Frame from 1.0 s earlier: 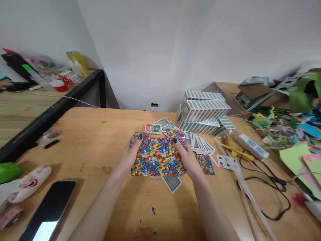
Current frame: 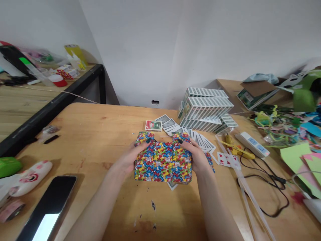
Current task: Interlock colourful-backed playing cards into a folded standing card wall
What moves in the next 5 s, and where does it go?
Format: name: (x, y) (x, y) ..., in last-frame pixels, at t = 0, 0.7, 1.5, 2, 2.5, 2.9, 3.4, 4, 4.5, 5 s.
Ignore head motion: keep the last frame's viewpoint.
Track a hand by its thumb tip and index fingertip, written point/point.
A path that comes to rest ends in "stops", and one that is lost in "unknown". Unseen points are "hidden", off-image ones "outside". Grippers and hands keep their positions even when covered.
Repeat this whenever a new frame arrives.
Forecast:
colourful interlocked card wall: (163, 159) (164, 164) (163, 150) (163, 151) (159, 153) (159, 156) (157, 157) (157, 160) (154, 162) (153, 162)
colourful-backed six of hearts card: (228, 160) (228, 160) (228, 160) (228, 160) (228, 160) (228, 160) (228, 160) (228, 160) (228, 160) (222, 156)
left hand: (152, 144)/(152, 142) (157, 146)/(156, 144) (140, 139)/(147, 141) (154, 174)/(159, 163) (145, 143)/(147, 138) (141, 146)/(145, 140) (137, 148)/(143, 140) (142, 152)/(149, 144) (135, 151)/(144, 142) (134, 149)/(141, 141)
right hand: (180, 143)/(179, 140) (174, 146)/(173, 142) (198, 132)/(186, 131) (181, 144)/(178, 141) unknown

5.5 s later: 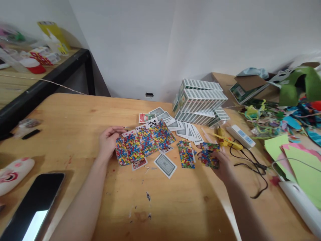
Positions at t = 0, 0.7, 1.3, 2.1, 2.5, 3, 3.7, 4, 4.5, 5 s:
colourful-backed six of hearts card: (209, 156) (185, 171) (171, 165) (170, 166) (171, 166) (173, 166) (170, 164) (170, 165) (175, 176) (181, 189)
colourful-backed ace of diamonds card: (186, 155) (186, 155) (186, 155) (186, 155) (186, 155) (186, 154) (189, 161) (192, 166) (199, 184) (196, 200)
short white glue stick: (194, 156) (194, 156) (194, 156) (197, 154) (205, 136) stops
left hand: (120, 136)/(123, 130) (178, 181)/(178, 181) (170, 171)/(168, 175) (170, 173)/(168, 178) (169, 172)/(166, 177) (169, 171)/(166, 177) (167, 171)/(164, 174) (166, 171)/(164, 172) (167, 173)/(166, 169) (161, 178)/(169, 176)
right hand: (210, 149)/(201, 146) (184, 161)/(183, 167) (193, 156)/(195, 155) (196, 146)/(195, 150) (207, 130)/(206, 127) (185, 161)/(186, 148) (191, 154)/(189, 153) (193, 154)/(193, 155) (190, 159)/(189, 149) (192, 157)/(180, 161)

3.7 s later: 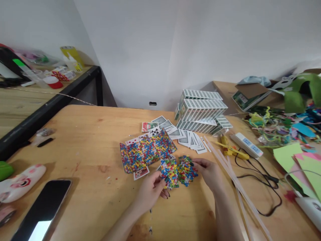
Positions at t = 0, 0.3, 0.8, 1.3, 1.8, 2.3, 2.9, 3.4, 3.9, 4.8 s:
colourful-backed six of hearts card: (170, 173) (169, 172) (171, 177) (175, 184) (173, 173) (170, 179) (165, 174) (159, 175) (160, 184) (158, 179)
colourful-backed ace of diamonds card: (186, 170) (189, 176) (192, 198) (187, 211) (183, 212) (184, 209) (195, 198) (187, 197) (172, 188) (174, 193)
left hand: (168, 180)/(166, 183) (168, 181)/(166, 182) (169, 183)/(168, 178) (162, 187)/(170, 185) (155, 177)/(160, 164) (165, 178)/(163, 180) (162, 175)/(156, 176) (161, 175)/(159, 167) (161, 175)/(161, 166) (162, 175)/(165, 171)
right hand: (193, 163)/(192, 162) (195, 163)/(195, 164) (192, 168)/(192, 158) (194, 166)/(182, 171) (180, 176)/(178, 171) (175, 176)/(174, 168) (193, 166)/(190, 166) (186, 170)/(186, 163) (175, 175)/(175, 167) (176, 175)/(174, 176)

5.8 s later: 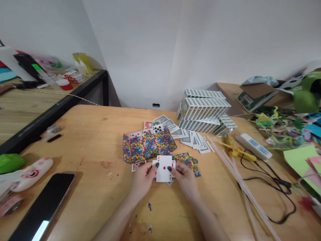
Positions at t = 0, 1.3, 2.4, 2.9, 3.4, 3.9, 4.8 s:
colourful-backed six of hearts card: (154, 168) (172, 166) (174, 167) (174, 168) (177, 168) (176, 170) (173, 178)
colourful-backed ace of diamonds card: (164, 169) (164, 169) (165, 170) (165, 170) (168, 170) (168, 172) (164, 176)
left hand: (157, 166)/(161, 165) (159, 166)/(160, 171) (160, 168)/(163, 168) (160, 169)/(163, 170) (159, 169)/(163, 172) (165, 173)/(167, 172) (160, 170)/(156, 179)
right hand: (171, 168)/(169, 167) (170, 169)/(169, 168) (170, 169)/(169, 168) (170, 169)/(169, 168) (173, 168)/(173, 168) (172, 171)/(173, 174) (167, 179)/(171, 182)

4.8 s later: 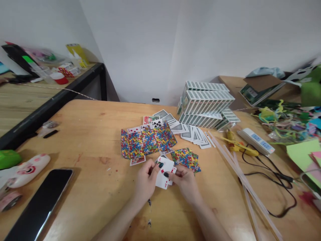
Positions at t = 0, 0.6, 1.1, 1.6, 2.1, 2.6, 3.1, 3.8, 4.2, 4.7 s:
colourful-backed six of hearts card: (173, 173) (174, 173) (173, 176) (170, 177) (166, 174) (169, 176) (171, 173) (177, 166) stops
colourful-backed ace of diamonds card: (164, 172) (164, 175) (163, 177) (161, 178) (157, 175) (160, 177) (162, 175) (168, 169) stops
left hand: (160, 165)/(155, 175) (160, 167)/(157, 180) (158, 167)/(156, 178) (155, 164)/(152, 177) (153, 160)/(148, 174) (156, 163)/(153, 177) (158, 166)/(156, 183) (165, 171)/(158, 187) (164, 171)/(159, 188) (162, 168)/(158, 178)
right hand: (166, 175)/(170, 178) (167, 177)/(171, 179) (165, 180)/(170, 181) (163, 180)/(161, 185) (162, 178)/(156, 190) (164, 176)/(159, 190) (168, 174)/(162, 190) (173, 167)/(171, 178) (173, 168)/(169, 177) (173, 169)/(171, 172)

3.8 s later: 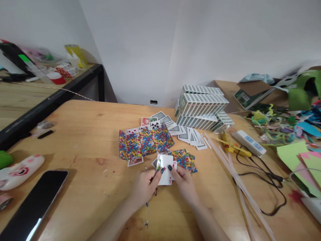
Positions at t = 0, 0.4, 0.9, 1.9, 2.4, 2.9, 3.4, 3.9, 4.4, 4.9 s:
left hand: (162, 171)/(156, 187) (161, 171)/(156, 188) (159, 169)/(156, 179) (164, 174)/(158, 188) (163, 174)/(154, 186) (168, 181)/(164, 194) (167, 182)/(162, 196) (160, 172)/(154, 188) (162, 175)/(157, 190) (164, 175)/(160, 189)
right hand: (170, 167)/(168, 178) (170, 168)/(167, 177) (170, 169)/(168, 173) (173, 171)/(168, 169) (177, 171)/(173, 163) (176, 171)/(172, 167) (176, 169)/(173, 170) (174, 170)/(168, 169) (174, 171)/(170, 166) (176, 164)/(162, 167)

